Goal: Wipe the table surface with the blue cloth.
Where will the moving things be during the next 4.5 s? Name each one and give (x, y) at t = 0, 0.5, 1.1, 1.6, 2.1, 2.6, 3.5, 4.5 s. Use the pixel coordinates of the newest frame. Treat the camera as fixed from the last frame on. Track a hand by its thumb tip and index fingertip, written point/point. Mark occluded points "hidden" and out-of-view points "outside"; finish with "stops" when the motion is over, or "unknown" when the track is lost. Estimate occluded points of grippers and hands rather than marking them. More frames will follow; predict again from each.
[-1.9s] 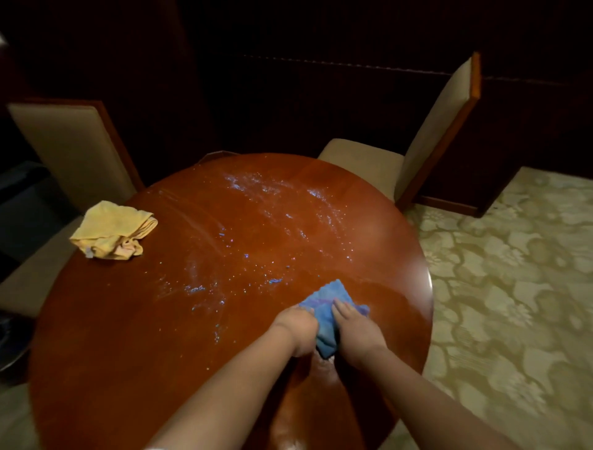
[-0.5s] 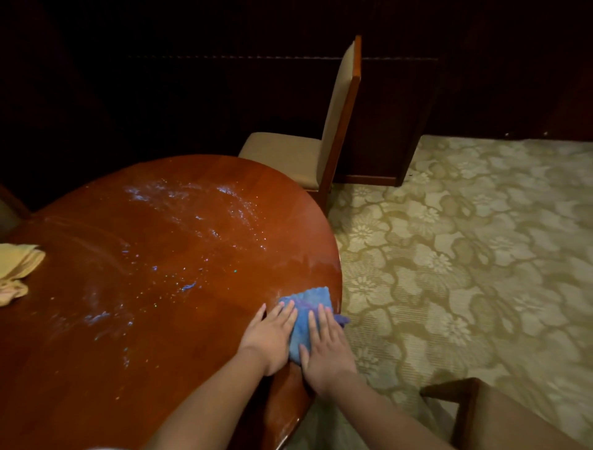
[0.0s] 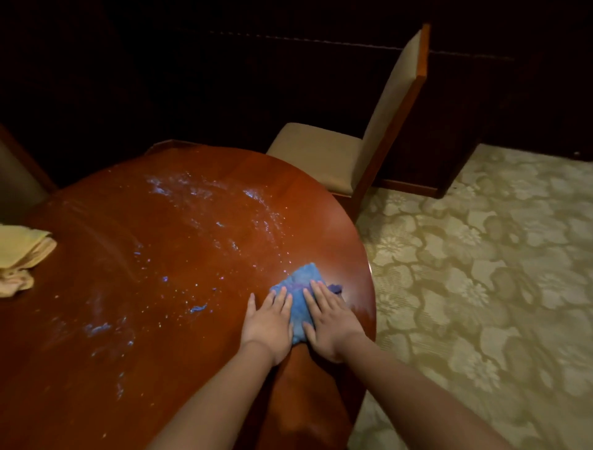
blue cloth: (299, 300) (300, 281) (304, 286) (270, 261) (256, 273) (285, 308) (264, 311) (332, 264)
left hand: (292, 314)/(291, 286) (296, 297)/(286, 271) (308, 304)/(289, 279) (276, 275)/(253, 259) (264, 291)/(239, 271) (297, 330)/(269, 301) (262, 329)/(242, 298) (324, 264)/(311, 244)
right hand: (305, 324)/(305, 282) (304, 295)/(312, 273) (321, 299)/(302, 266) (281, 271)/(264, 246) (268, 286)/(246, 260) (300, 326)/(273, 293) (274, 324)/(251, 290) (343, 261)/(332, 256)

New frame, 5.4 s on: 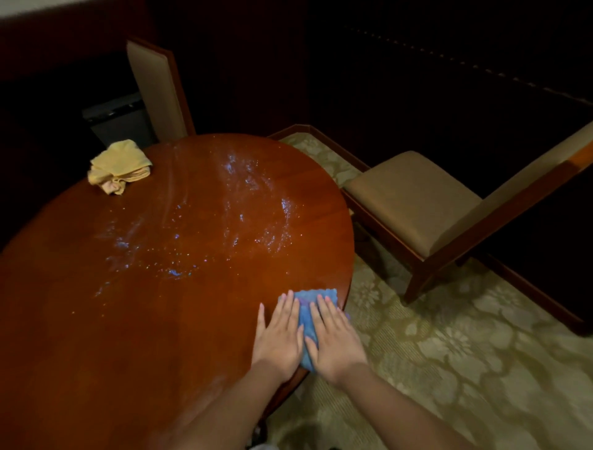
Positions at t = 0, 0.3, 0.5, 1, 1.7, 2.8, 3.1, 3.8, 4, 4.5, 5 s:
blue cloth: (309, 325) (311, 314) (306, 287) (279, 239) (287, 249) (316, 215) (278, 217) (283, 239) (276, 246) (231, 243) (280, 263)
left hand: (303, 322)/(296, 293) (306, 309)/(298, 283) (298, 288)/(290, 264) (276, 244)/(260, 230) (289, 264)/(274, 270) (326, 219)/(303, 210) (293, 218)/(268, 218) (292, 244)/(264, 240) (286, 249)/(254, 245) (239, 247)/(209, 238) (290, 272)/(259, 263)
right hand: (305, 326)/(316, 326) (308, 312)/(315, 306) (307, 293)/(303, 265) (278, 245)/(268, 227) (290, 247)/(268, 236) (325, 216)/(299, 204) (286, 221)/(258, 213) (292, 232)/(264, 229) (281, 238)/(255, 235) (237, 242)/(215, 235) (285, 258)/(262, 252)

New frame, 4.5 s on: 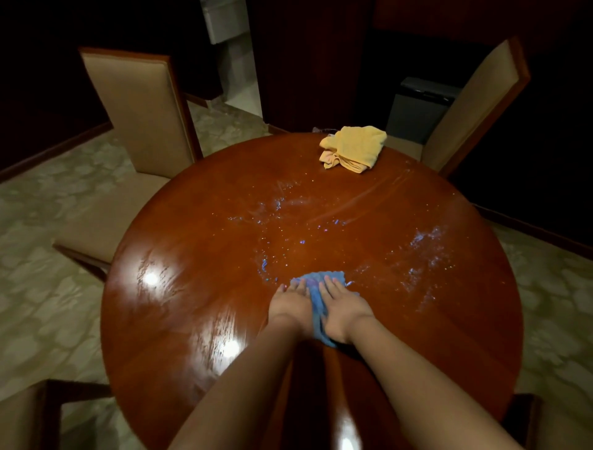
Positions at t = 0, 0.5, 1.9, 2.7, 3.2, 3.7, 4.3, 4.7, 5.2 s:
blue cloth: (317, 303) (313, 384) (275, 342) outside outside outside outside outside outside
left hand: (313, 316)/(310, 277) (305, 405)/(303, 353) (260, 354)/(277, 313) outside/(272, 412) outside/(316, 436) outside/(358, 436) outside/(371, 435) outside/(377, 443) outside/(409, 416)
right hand: (321, 309)/(321, 279) (321, 390)/(317, 350) (276, 351)/(291, 316) outside/(290, 420) outside outside/(381, 449) outside outside outside/(424, 436)

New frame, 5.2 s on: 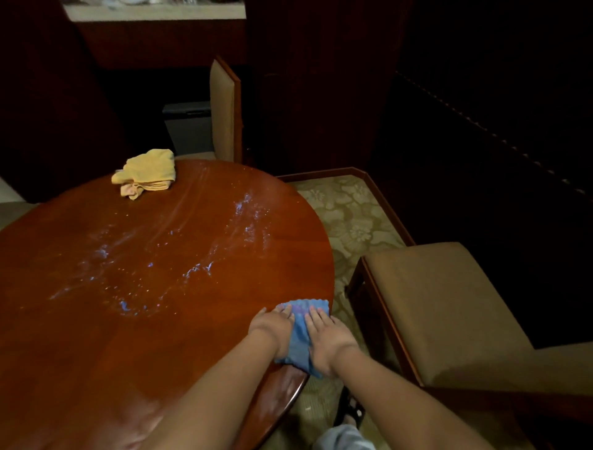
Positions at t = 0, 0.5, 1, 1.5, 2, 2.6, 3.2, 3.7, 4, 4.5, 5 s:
blue cloth: (300, 333) (305, 286) (306, 239) (301, 217) (297, 203) (284, 191) (262, 175) (243, 170) (240, 169) (242, 176) (251, 185)
left hand: (281, 352)/(294, 306) (293, 294)/(301, 263) (301, 248)/(300, 226) (297, 224)/(293, 211) (296, 208)/(286, 203) (289, 195)/(273, 189) (267, 177)/(260, 183) (253, 177)/(242, 177) (251, 171)/(232, 167) (270, 170)/(262, 177) (277, 186)/(278, 185)
right hand: (310, 343)/(306, 308) (313, 298)/(307, 263) (311, 248)/(304, 224) (306, 223)/(294, 205) (304, 202)/(285, 194) (292, 185)/(271, 184) (269, 172)/(249, 174) (243, 164)/(229, 173) (230, 167)/(226, 174) (241, 175)/(232, 186) (251, 187)/(241, 200)

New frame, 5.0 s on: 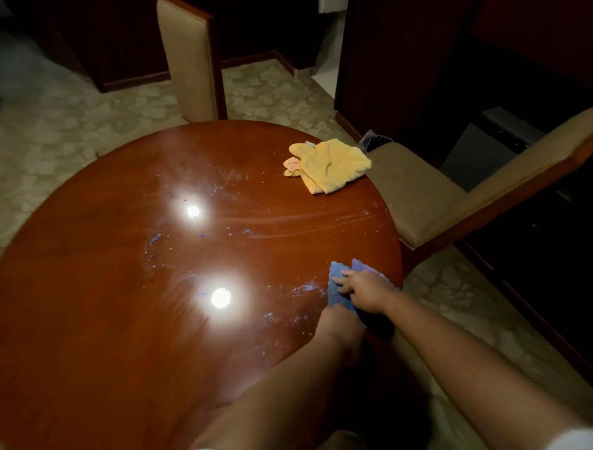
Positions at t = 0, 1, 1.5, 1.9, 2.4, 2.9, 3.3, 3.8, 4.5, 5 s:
blue cloth: (347, 289) (332, 340) (310, 362) (293, 354) (284, 355) (265, 360) (253, 356) (243, 359) (266, 371) (289, 346)
left hand: (358, 337)/(348, 342) (311, 366)/(307, 359) (298, 383)/(296, 364) (283, 377)/(285, 341) (268, 378)/(276, 334) (248, 372)/(264, 330) (238, 373)/(255, 329) (234, 376)/(245, 330) (251, 387)/(260, 338) (273, 356)/(282, 317)
right hand: (356, 288)/(333, 283) (331, 335)/(326, 311) (311, 366)/(303, 331) (296, 367)/(298, 329) (278, 368)/(287, 328) (265, 370)/(273, 329) (252, 361)/(263, 325) (241, 371)/(250, 330) (263, 390)/(282, 361) (288, 360)/(300, 321)

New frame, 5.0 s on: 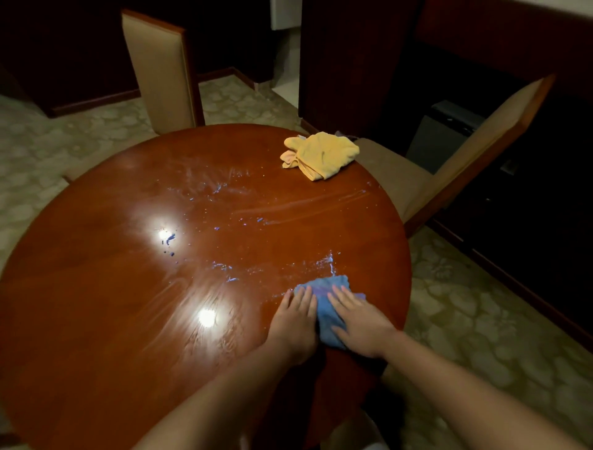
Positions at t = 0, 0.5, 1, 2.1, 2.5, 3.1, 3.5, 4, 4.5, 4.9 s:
blue cloth: (326, 309) (330, 295) (344, 293) (349, 269) (337, 270) (325, 278) (324, 297) (307, 290) (314, 306) (286, 305)
left hand: (314, 320)/(314, 285) (324, 313)/(317, 281) (340, 311)/(328, 278) (358, 284)/(339, 264) (351, 286)/(330, 268) (329, 294)/(314, 271) (317, 315)/(308, 282) (298, 290)/(289, 282) (303, 303)/(300, 301) (264, 301)/(261, 297)
right hand: (328, 321)/(329, 288) (335, 305)/(326, 270) (347, 305)/(334, 270) (363, 269)/(333, 261) (353, 270)/(325, 266) (340, 286)/(309, 267) (336, 313)/(313, 282) (316, 298)/(298, 271) (319, 311)/(308, 295) (288, 316)/(280, 287)

